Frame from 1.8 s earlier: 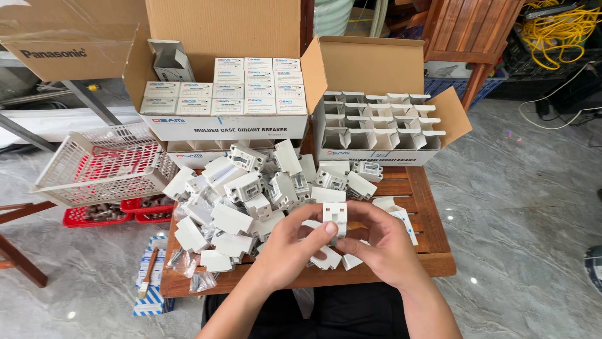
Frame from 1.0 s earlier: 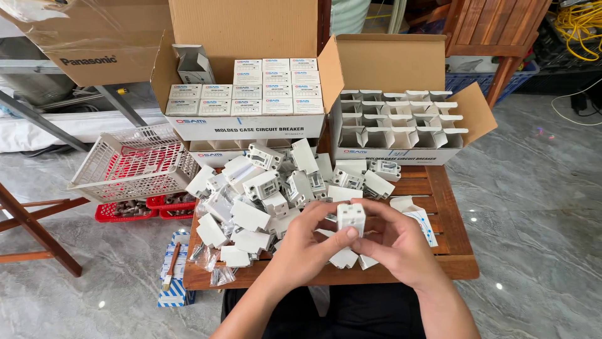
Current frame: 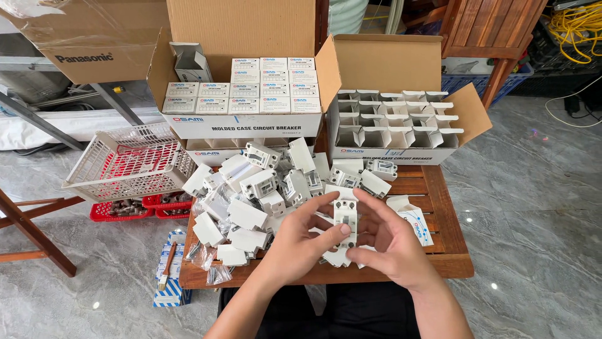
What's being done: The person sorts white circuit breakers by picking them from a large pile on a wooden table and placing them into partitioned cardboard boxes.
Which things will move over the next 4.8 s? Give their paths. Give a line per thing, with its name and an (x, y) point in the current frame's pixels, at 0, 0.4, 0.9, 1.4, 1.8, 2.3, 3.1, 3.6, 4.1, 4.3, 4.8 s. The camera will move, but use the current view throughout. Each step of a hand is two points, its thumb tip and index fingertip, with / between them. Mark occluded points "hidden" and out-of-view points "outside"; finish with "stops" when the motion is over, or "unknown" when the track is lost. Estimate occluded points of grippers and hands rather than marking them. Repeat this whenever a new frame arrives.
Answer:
white circuit breaker: (345, 222) (349, 216) (351, 217) (346, 222) (351, 215) (351, 218) (346, 234) (347, 232) (343, 222) (347, 218) (434, 200)
left hand: (346, 227)/(340, 195) (351, 230)/(350, 212) (352, 233)/(355, 210) (355, 242)/(347, 207) (351, 228)/(342, 194) (362, 241)/(348, 192) (335, 196)/(361, 207) (333, 196)/(360, 210) (325, 196)/(360, 213) (331, 199)/(351, 200) (411, 246)/(404, 224)
right hand: (347, 254)/(352, 191) (354, 239)/(352, 202) (357, 240)/(355, 205) (369, 224)/(350, 202) (358, 236)/(356, 197) (349, 238)/(355, 203) (342, 243)/(343, 213) (337, 252)/(344, 215) (335, 245)/(348, 210) (339, 247)/(356, 201) (432, 217)/(443, 202)

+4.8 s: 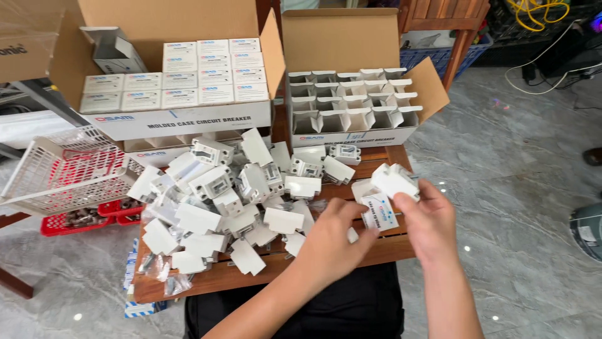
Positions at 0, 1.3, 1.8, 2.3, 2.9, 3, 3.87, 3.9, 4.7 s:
white circuit breaker: (395, 183) (405, 197) (388, 214) stops
small clear bag of screws: (318, 204) (318, 204) (318, 204) (331, 206) (352, 209) (353, 216) (316, 234) (313, 233) (309, 229)
left hand: (373, 234)/(366, 211) (372, 235)/(373, 211) (367, 233)/(370, 208) (328, 216)/(334, 208) (344, 208)/(357, 191) (342, 211)/(356, 195) (310, 232)/(316, 215) (308, 230)/(313, 214) (302, 234)/(306, 225)
right hand: (394, 200)/(404, 183) (405, 209)/(409, 186) (392, 227)/(390, 224) (397, 219)/(393, 216) (419, 238)/(416, 231) (389, 244)/(389, 224) (325, 228)/(321, 223) (323, 228)/(319, 223) (313, 237)/(311, 222)

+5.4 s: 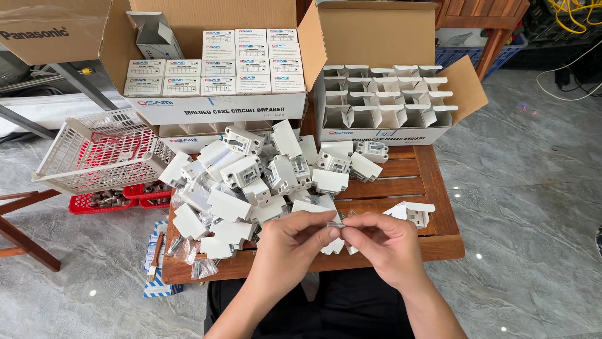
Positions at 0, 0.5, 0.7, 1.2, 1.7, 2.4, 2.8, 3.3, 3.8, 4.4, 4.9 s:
small white and blue product box: (409, 215) (409, 215) (409, 215) (413, 213) (410, 210) (405, 215) (406, 215) (403, 214) (214, 45) (171, 17) (177, 39)
small clear bag of screws: (337, 225) (359, 233) (394, 230) (404, 208) hidden hidden hidden hidden hidden hidden hidden
left hand: (336, 233)/(336, 215) (356, 243)/(360, 231) (381, 233)/(386, 225) (398, 216)/(395, 210) (399, 223)/(396, 210) (403, 224)/(396, 201) (403, 223)/(409, 215) (385, 222)/(400, 211) (200, 71)/(187, 38) (154, 42)/(161, 21) (140, 26)/(144, 23)
right hand: (346, 234)/(344, 224) (362, 242)/(362, 234) (408, 238)/(406, 227) (412, 220)/(410, 212) (407, 217)/(404, 218) (423, 219)/(419, 210) (421, 223)/(418, 216) (410, 227)/(411, 211) (224, 58)/(213, 22) (179, 20)/outside (190, 46)/(182, 31)

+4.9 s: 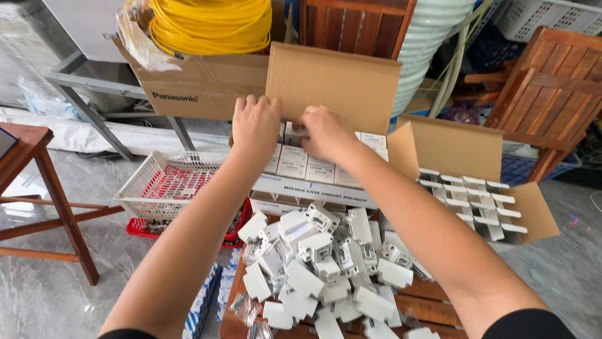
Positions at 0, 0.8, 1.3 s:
small white and blue product box: hidden (450, 297) outside
left hand: (267, 118)/(272, 118) (424, 278)/(422, 246) outside/(497, 335)
right hand: (303, 140)/(299, 128) (433, 292)/(449, 288) (490, 312)/(491, 276)

